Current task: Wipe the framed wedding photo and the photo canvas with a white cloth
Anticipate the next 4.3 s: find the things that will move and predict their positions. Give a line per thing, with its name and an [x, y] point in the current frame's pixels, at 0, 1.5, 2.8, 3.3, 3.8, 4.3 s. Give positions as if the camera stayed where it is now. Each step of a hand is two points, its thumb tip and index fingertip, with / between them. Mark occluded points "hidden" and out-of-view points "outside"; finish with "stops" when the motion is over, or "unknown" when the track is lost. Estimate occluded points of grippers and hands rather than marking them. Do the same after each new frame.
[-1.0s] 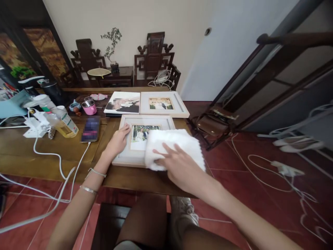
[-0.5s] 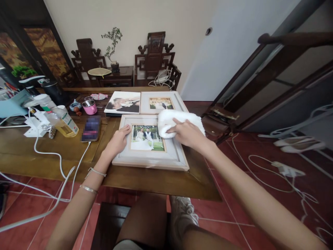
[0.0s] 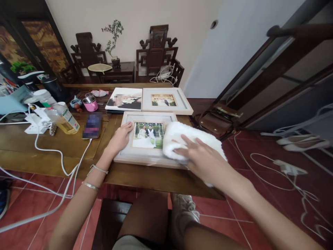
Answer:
white cloth: [191, 144] [182, 121] [173, 149] [160, 123] [153, 122] [147, 146]
left hand: [125, 134]/[136, 127] [125, 134]/[136, 126] [126, 133]/[136, 126] [126, 133]/[135, 125] [129, 127]/[132, 118] [127, 125]/[129, 119]
right hand: [194, 159]/[172, 151] [183, 133]/[167, 125] [179, 166]/[155, 168] [155, 137]/[141, 132] [147, 135]/[134, 126] [143, 166]/[129, 162]

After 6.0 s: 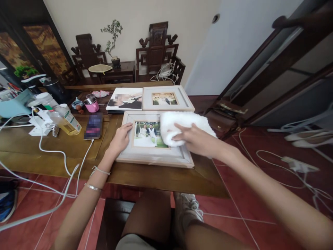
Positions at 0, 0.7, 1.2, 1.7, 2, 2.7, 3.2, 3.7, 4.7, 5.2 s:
white cloth: [186, 128] [179, 122] [178, 136] [181, 148] [174, 121] [162, 129] [161, 139] [161, 131] [146, 148] [176, 150]
left hand: [125, 133]/[135, 127] [125, 132]/[135, 127] [125, 132]/[134, 128] [126, 132]/[134, 128] [125, 132]/[134, 128] [125, 132]/[135, 128] [125, 132]/[134, 125] [125, 132]/[135, 127] [125, 125]/[130, 120] [130, 132]/[135, 126]
right hand: [193, 144]/[171, 144] [180, 135]/[162, 130] [183, 146]/[160, 138] [185, 163]/[161, 156] [180, 131]/[159, 129] [168, 139]/[146, 137] [160, 158]/[138, 148] [169, 143]/[148, 140] [149, 166]/[127, 161] [172, 169]/[157, 165]

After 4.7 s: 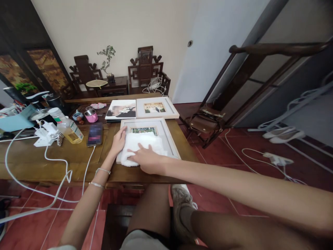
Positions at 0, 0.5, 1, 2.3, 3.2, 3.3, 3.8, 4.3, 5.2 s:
white cloth: [143, 148] [165, 148] [164, 124] [150, 131] [145, 122] [139, 116] [152, 117] [174, 130] [178, 137]
left hand: [124, 131]/[127, 127] [128, 137]/[132, 132] [124, 138]/[131, 131] [125, 139]/[133, 133] [126, 136]/[131, 130] [127, 137]/[132, 133] [124, 139]/[132, 135] [124, 139]/[133, 133] [124, 140]/[131, 131]
right hand: [146, 162]/[127, 161] [164, 162]/[152, 162] [164, 135]/[152, 135] [148, 144]/[135, 140] [141, 132]/[133, 131] [135, 127]/[128, 127] [151, 126]/[143, 128] [173, 138]/[162, 140] [175, 145]/[167, 146]

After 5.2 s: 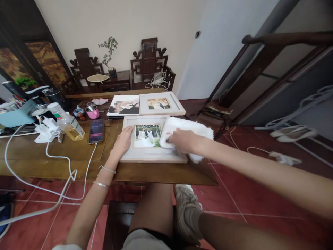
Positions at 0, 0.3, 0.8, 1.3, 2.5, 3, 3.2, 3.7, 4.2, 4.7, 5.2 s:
white cloth: [186, 135] [182, 147] [166, 144] [178, 118] [175, 148] [165, 117] [165, 132] [165, 112] [160, 148] [155, 118] [157, 138]
right hand: [182, 144]/[173, 145] [175, 156]/[170, 160] [169, 157]/[153, 159] [181, 127]/[166, 128] [174, 162]/[158, 164] [166, 129]/[151, 126] [166, 146]/[149, 144] [166, 124]/[149, 120] [161, 160]/[145, 163] [156, 129]/[141, 128] [163, 151]/[145, 149]

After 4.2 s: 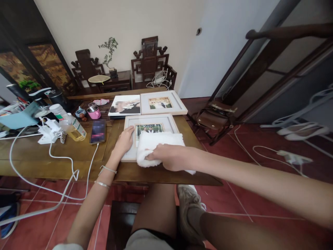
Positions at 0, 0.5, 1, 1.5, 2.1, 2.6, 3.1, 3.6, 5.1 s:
white cloth: [161, 148] [156, 117] [158, 137] [146, 126] [176, 131] [195, 141] [152, 144] [184, 134] hidden
left hand: [130, 135]/[136, 128] [129, 135]/[136, 127] [129, 136]/[136, 129] [131, 128]/[132, 121] [134, 134]/[138, 129] [128, 136]/[136, 129] stops
right hand: [162, 160]/[146, 163] [157, 129]/[143, 127] [164, 151]/[146, 149] [147, 140]/[131, 138] [178, 140]/[164, 143] [191, 152]/[180, 152] [149, 157]/[141, 158] [189, 139]/[182, 146] unknown

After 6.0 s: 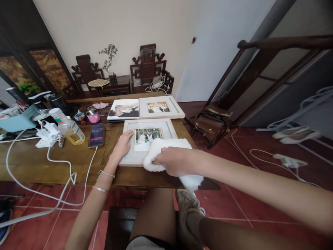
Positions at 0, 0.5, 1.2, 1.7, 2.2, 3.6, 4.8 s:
white cloth: [171, 156] [162, 123] [163, 128] [161, 150] [156, 124] [159, 116] [170, 139]
left hand: [127, 140]/[135, 133] [127, 140]/[135, 133] [127, 140]/[135, 133] [127, 140]/[136, 133] [130, 138]/[136, 132] [133, 134]/[133, 126] [127, 140]/[134, 130]
right hand: [169, 165]/[161, 168] [167, 133]/[150, 133] [169, 139]/[149, 135] [168, 170]/[144, 161] [158, 139]/[141, 132] [158, 128]/[146, 123] [165, 151]/[153, 146]

